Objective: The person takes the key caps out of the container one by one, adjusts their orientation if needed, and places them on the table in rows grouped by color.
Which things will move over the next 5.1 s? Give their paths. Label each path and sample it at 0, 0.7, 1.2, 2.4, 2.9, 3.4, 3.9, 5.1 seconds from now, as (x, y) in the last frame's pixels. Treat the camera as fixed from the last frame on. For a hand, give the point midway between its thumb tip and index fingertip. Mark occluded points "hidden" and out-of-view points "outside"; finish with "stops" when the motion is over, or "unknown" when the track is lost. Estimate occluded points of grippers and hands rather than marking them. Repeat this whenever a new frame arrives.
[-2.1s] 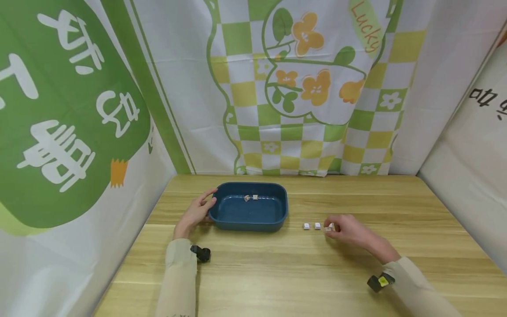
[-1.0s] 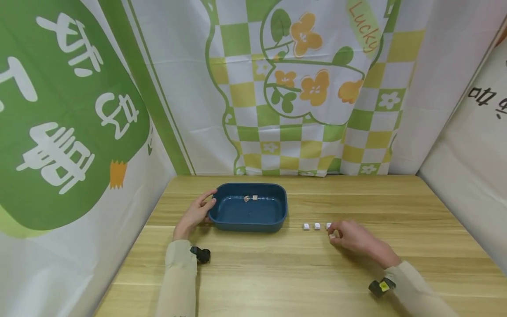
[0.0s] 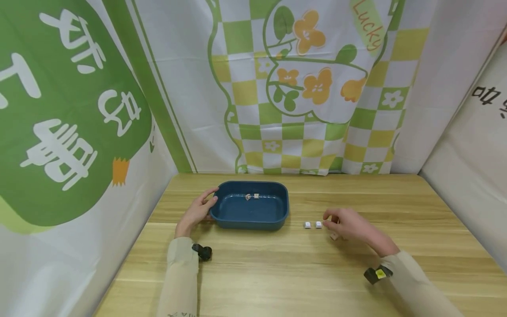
right hand: (314, 221) (290, 207) (271, 201) (248, 197) (248, 196) (247, 194) (248, 195) (251, 197)

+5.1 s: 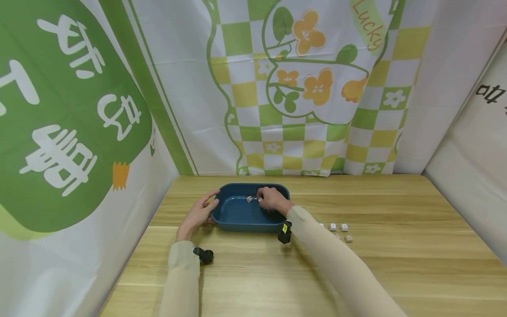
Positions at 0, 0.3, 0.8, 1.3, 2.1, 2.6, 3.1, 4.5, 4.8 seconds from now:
beige key cap: (260, 199) (260, 197) (261, 192) (269, 193) (293, 207) (304, 217) (313, 226) (321, 237) (322, 236)
right hand: (252, 199) (251, 199) (251, 193) (258, 195) (281, 209) (292, 218) (301, 227) (309, 236) (311, 236)

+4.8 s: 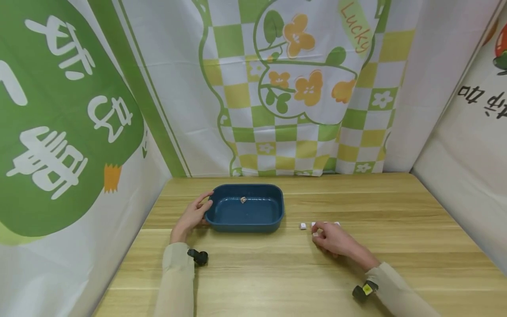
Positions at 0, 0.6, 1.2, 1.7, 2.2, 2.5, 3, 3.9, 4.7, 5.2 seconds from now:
right hand: (304, 235) (304, 234) (293, 224) (274, 211) (257, 205) (251, 202) (241, 200) (235, 198) (236, 200) (238, 204)

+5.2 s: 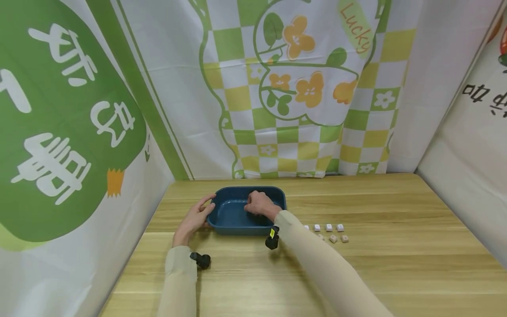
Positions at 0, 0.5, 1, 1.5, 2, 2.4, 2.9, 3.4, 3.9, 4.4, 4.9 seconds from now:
beige key cap: (247, 203) (247, 202) (249, 198) (259, 198) (276, 207) (282, 211) (290, 217) (298, 225) (304, 231) (306, 236) (308, 239)
right hand: (240, 207) (240, 203) (242, 198) (252, 200) (268, 207) (274, 212) (282, 218) (290, 226) (297, 231) (298, 236) (299, 237)

